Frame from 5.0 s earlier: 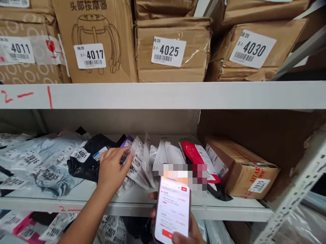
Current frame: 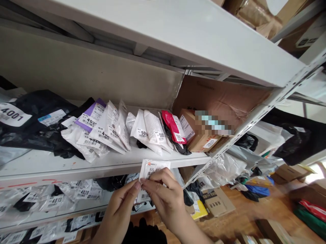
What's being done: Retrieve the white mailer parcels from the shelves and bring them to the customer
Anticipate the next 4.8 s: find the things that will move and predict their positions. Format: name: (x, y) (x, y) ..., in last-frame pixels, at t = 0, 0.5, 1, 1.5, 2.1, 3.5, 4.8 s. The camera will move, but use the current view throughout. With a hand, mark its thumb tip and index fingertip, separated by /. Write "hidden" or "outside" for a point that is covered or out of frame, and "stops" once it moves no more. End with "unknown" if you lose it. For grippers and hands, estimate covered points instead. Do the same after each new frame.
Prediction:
small white mailer labeled 4031: (152, 178) (154, 181) (153, 181) (154, 182) (153, 181) (154, 187) (155, 189)
left hand: (140, 181)/(145, 185) (144, 182)/(147, 192) (139, 185)/(143, 184) (141, 186)/(142, 203) (141, 182)/(143, 197) (145, 186)/(147, 195) (146, 191)/(148, 194)
right hand: (148, 185)/(141, 182) (149, 187)/(142, 186) (149, 188)/(144, 185) (150, 188)/(144, 190) (148, 189)/(142, 187) (154, 213)/(145, 214) (157, 203)/(152, 197)

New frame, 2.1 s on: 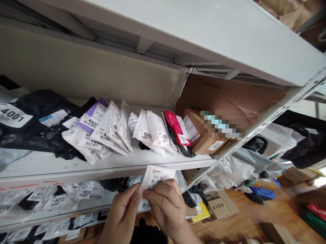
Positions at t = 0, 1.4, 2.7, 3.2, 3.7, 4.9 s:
small white mailer labeled 4031: (156, 185) (158, 192) (158, 195) (160, 197) (160, 199) (156, 196)
left hand: (144, 186)/(146, 201) (148, 190)/(150, 200) (149, 196)/(151, 199) (149, 194)/(151, 190) (146, 194)/(148, 189) (144, 189)/(138, 173)
right hand: (151, 194)/(144, 192) (158, 221)/(149, 221) (161, 209)/(155, 203) (163, 218)/(153, 217) unknown

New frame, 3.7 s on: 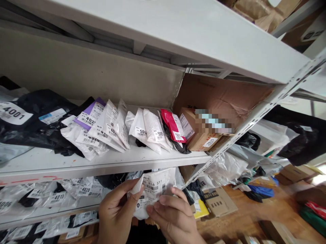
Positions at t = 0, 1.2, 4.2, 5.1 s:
smartphone: (214, 122) (214, 122) (261, 213) outside
small white mailer labeled 4031: (154, 191) (150, 188) (207, 190) hidden
left hand: (141, 187)/(143, 182) (139, 182)/(133, 168) (204, 191)/(205, 186) (297, 238)/(279, 234)

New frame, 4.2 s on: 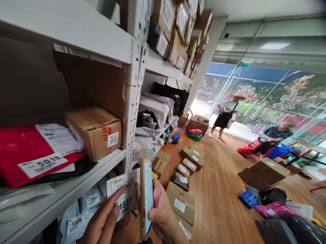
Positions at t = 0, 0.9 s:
smartphone: (147, 197) (199, 168)
left hand: (118, 202)/(125, 188) (181, 169)/(177, 170)
right hand: (148, 219)/(142, 177) (201, 184)/(188, 166)

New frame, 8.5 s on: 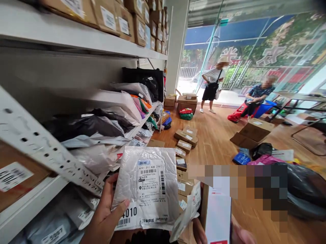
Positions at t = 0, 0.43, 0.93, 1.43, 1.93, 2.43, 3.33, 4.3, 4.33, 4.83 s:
smartphone: (216, 210) (225, 203) (226, 206) (217, 208) (207, 205) (198, 202) (202, 202) (202, 202) (202, 202) (201, 199)
small white mailer labeled 4031: (188, 211) (194, 186) (198, 182) (189, 182) (181, 180) (176, 178) (178, 178) (178, 177) stops
white bubble mailer labeled 4010: (147, 188) (166, 171) (168, 168) (164, 165) (159, 165) (154, 160) stops
left hand: (131, 191)/(120, 173) (161, 171)/(148, 159) (165, 168)/(153, 153) (158, 164)/(149, 150) (154, 163)/(146, 150) (152, 162)/(145, 148) (149, 158)/(143, 146) stops
right hand: (250, 242)/(193, 210) (244, 212)/(206, 196) (238, 213)/(207, 194) (230, 217)/(200, 197) (215, 213)/(189, 194) (203, 209)/(186, 186) (210, 209)/(186, 190) (209, 210)/(185, 190) (209, 209)/(185, 190) (210, 206)/(187, 187)

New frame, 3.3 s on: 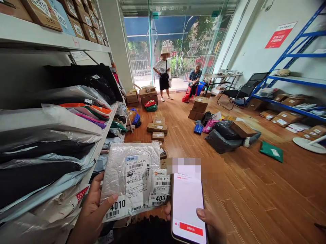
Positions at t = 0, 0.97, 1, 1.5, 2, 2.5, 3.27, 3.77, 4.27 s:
smartphone: (187, 203) (188, 203) (188, 203) (186, 201) (186, 199) (182, 197) (183, 184) (175, 182) (171, 192)
small white mailer labeled 4031: (160, 189) (159, 189) (159, 189) (159, 187) (159, 185) (155, 184) (131, 181) (129, 182) (124, 185)
white bubble mailer labeled 4010: (130, 180) (130, 181) (130, 181) (130, 179) (130, 178) (141, 168) (142, 169) (139, 168) (135, 171)
left hand: (120, 187)/(110, 170) (121, 187)/(109, 168) (121, 187)/(109, 168) (121, 186)/(109, 168) (120, 184)/(110, 167) (136, 184)/(139, 174) (130, 173)/(128, 167) (128, 174)/(125, 166) (125, 178)/(124, 171)
right hand: (196, 209)/(171, 197) (196, 210)/(170, 197) (195, 210)/(170, 198) (195, 207)/(171, 194) (195, 205)/(171, 193) (188, 203)/(166, 187) (184, 201)/(180, 172) (181, 175)/(178, 169) (181, 168)/(171, 174)

